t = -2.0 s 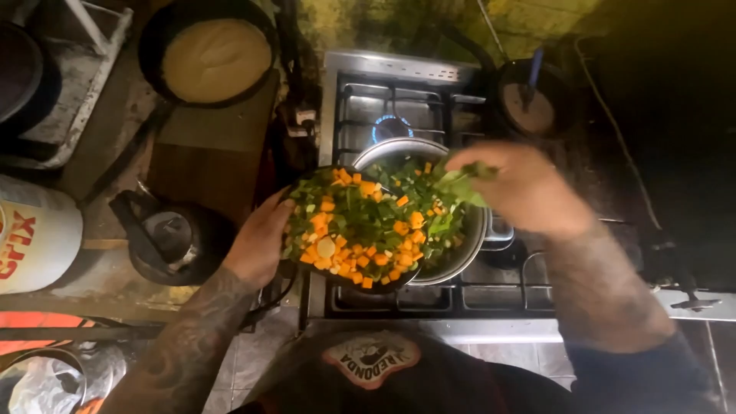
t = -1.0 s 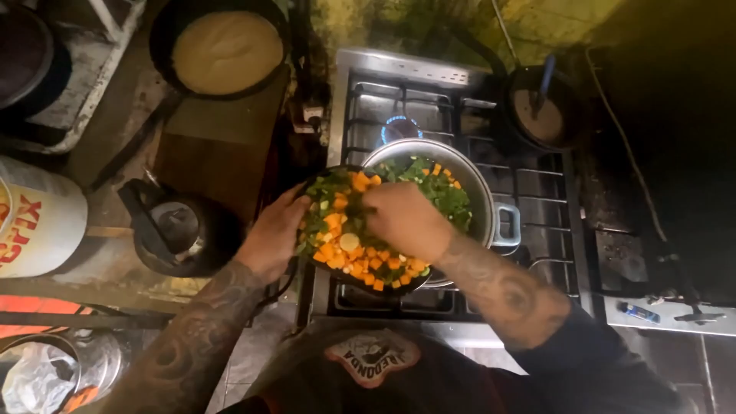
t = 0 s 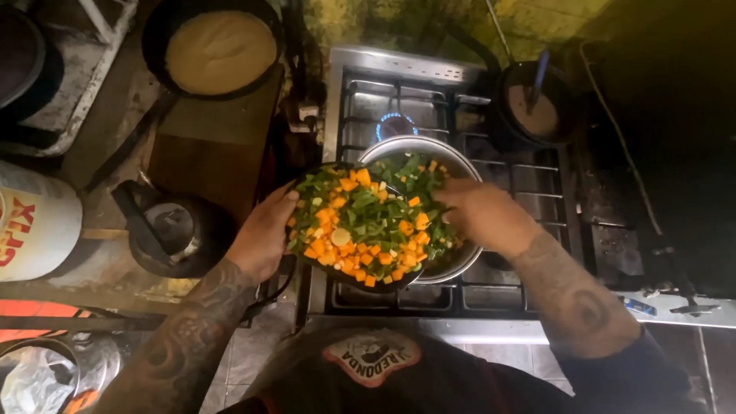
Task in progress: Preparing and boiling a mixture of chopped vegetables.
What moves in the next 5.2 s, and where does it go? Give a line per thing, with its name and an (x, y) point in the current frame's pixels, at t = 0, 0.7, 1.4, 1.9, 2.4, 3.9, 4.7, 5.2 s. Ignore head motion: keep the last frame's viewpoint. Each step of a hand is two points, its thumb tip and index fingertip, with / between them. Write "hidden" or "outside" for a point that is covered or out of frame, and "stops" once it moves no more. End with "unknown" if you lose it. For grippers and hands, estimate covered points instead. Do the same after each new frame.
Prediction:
black oval tray of chopped vegetables: (360, 225) (357, 227) (360, 224) (315, 234) (320, 232) (336, 232) (331, 234) (329, 231)
pale round vegetable slice: (340, 237) (342, 238) (340, 234) (290, 246) (295, 243) (318, 245) (317, 244) (309, 245)
handful of leafy greens: (370, 207) (383, 199) (402, 187) (454, 161) (423, 206) (423, 206) hidden hidden
left hand: (293, 193)/(312, 185) (293, 196)/(310, 187) (291, 193)/(306, 183) (246, 230)/(242, 201) (242, 207)/(254, 197) (269, 208)/(285, 197) (268, 205)/(283, 191) (258, 210)/(272, 199)
right hand: (446, 216)/(439, 192) (368, 218)/(361, 209) (420, 180)/(410, 173) (470, 156)/(471, 139) (449, 200)/(448, 180) (482, 155)/(489, 148) (367, 245)/(356, 237) (437, 168)/(439, 159)

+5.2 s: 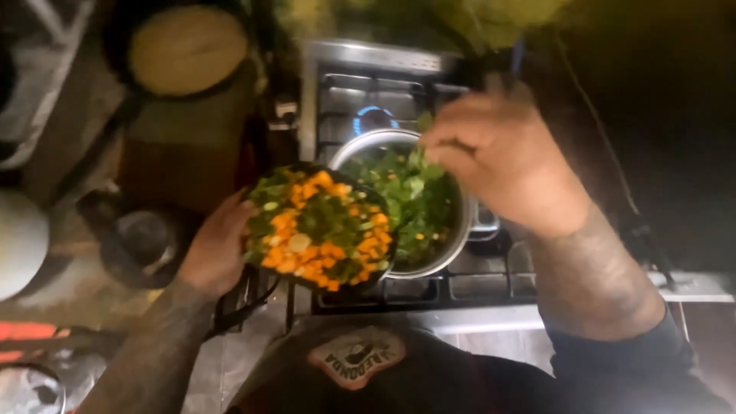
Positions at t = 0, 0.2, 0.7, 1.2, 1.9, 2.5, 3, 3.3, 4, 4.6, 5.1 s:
black oval tray of chopped vegetables: (319, 228) (303, 236) (294, 229) (337, 209) (405, 193) (393, 195) (414, 206) (415, 207) (448, 205) (463, 204) (430, 220)
pale round vegetable slice: (299, 243) (277, 250) (265, 244) (313, 226) (419, 194) (418, 196) (417, 199) (417, 200) (390, 187) hidden hidden
left hand: (244, 210)/(259, 198) (230, 220)/(228, 195) (229, 218)/(232, 191) (274, 217)/(267, 195) (342, 157)/(335, 137) (449, 244)/(429, 167) (413, 205)/(412, 198) (424, 199)/(409, 199) (402, 187)/(399, 182) (419, 197)/(424, 169) (449, 252)/(466, 201)
right hand: (426, 158)/(427, 149) (444, 156)/(446, 140) (414, 248)/(389, 224) (431, 218)/(429, 191) (479, 201)/(447, 190) (460, 220)/(445, 201) (481, 218)/(462, 195) (482, 219)/(462, 196) (519, 225)/(499, 204) (539, 227)/(516, 205) (504, 225)/(476, 207)

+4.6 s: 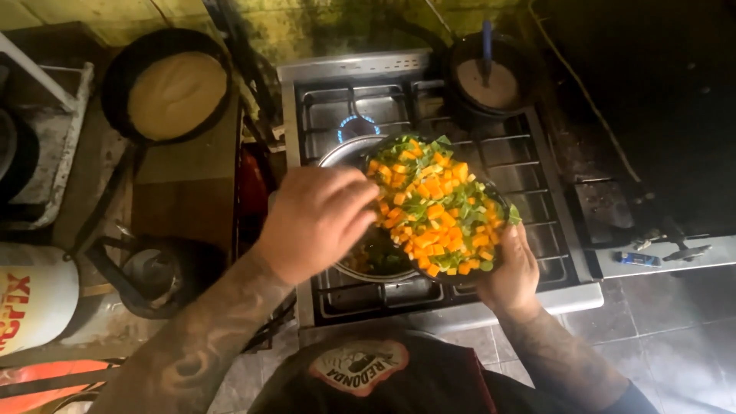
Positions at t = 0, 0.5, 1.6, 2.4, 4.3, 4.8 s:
black oval tray of chopped vegetables: (436, 208) (403, 230) (432, 233) outside hidden hidden
left hand: (374, 213)/(371, 185) (418, 262)/(427, 209) (291, 149)/(290, 123) (432, 314)/(437, 300) (364, 147)/(361, 151) (392, 227)/(394, 227)
right hand: (514, 224)/(491, 202) (478, 226)/(450, 211) (508, 234)/(470, 211) outside unknown

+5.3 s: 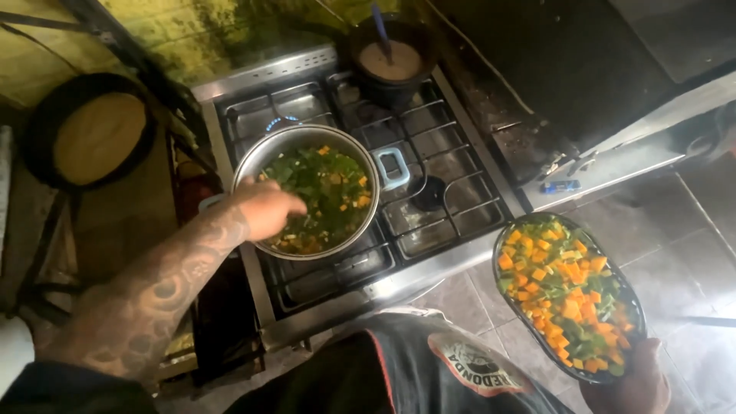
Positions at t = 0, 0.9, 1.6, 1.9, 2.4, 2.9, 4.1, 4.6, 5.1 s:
black oval tray of chopped vegetables: (568, 297) (549, 315) outside outside outside outside outside stops
left hand: (273, 216)/(297, 213) (292, 187)/(295, 152) (678, 222)/(668, 214) outside outside (701, 123)/(690, 113) outside outside outside
right hand: (598, 394)/(624, 384) (634, 360)/(597, 325) outside outside outside outside outside outside outside

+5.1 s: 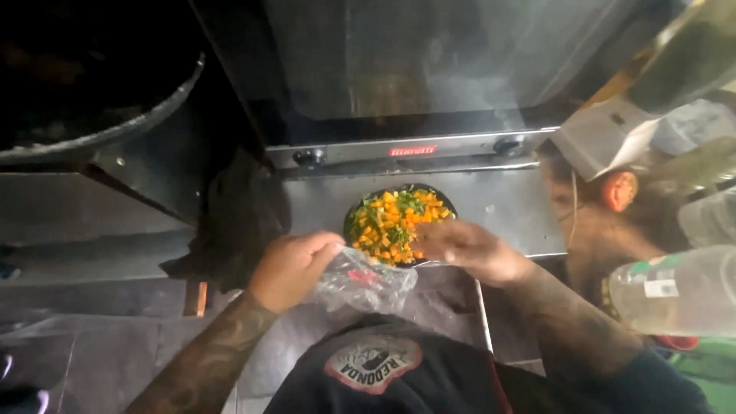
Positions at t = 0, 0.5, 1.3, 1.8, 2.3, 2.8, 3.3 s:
clear plastic wrap: (363, 283) (387, 279) (386, 254) (368, 270) (386, 276) (384, 248) (393, 248)
left hand: (336, 244)/(338, 238) (339, 260)/(331, 259) (346, 228)/(341, 232) (304, 261)/(309, 255) (344, 266)/(343, 266) (329, 214)/(314, 225) (336, 210)/(323, 219)
right hand: (432, 259)/(426, 241) (458, 272)/(459, 267) (471, 223)/(460, 199) (438, 289)/(428, 283) (437, 299)/(440, 294) (430, 198)/(425, 201) (431, 206)/(432, 205)

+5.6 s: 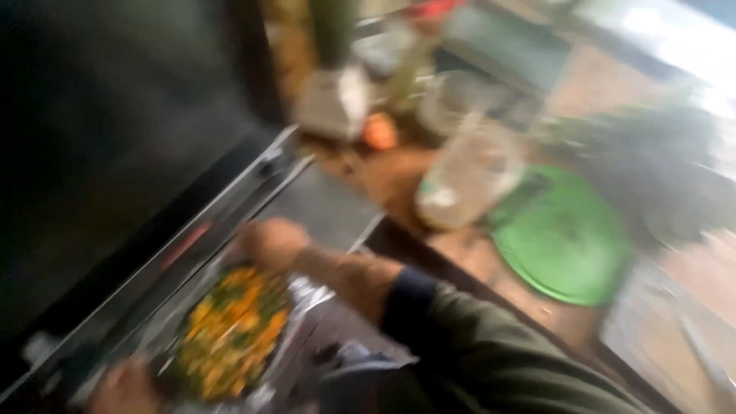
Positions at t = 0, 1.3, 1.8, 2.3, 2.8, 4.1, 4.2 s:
black oval tray of chopped vegetables: (233, 331) (243, 347) (236, 371) outside outside outside outside
clear plastic wrap: (236, 331) (268, 339) (269, 353) outside outside outside outside
left hand: (140, 367)/(153, 379) (203, 363)/(196, 347) (213, 393)/(231, 378) outside outside outside outside
right hand: (250, 247)/(249, 241) (302, 283)/(294, 269) (245, 278)/(231, 282) (141, 361)/(140, 413) outside outside outside

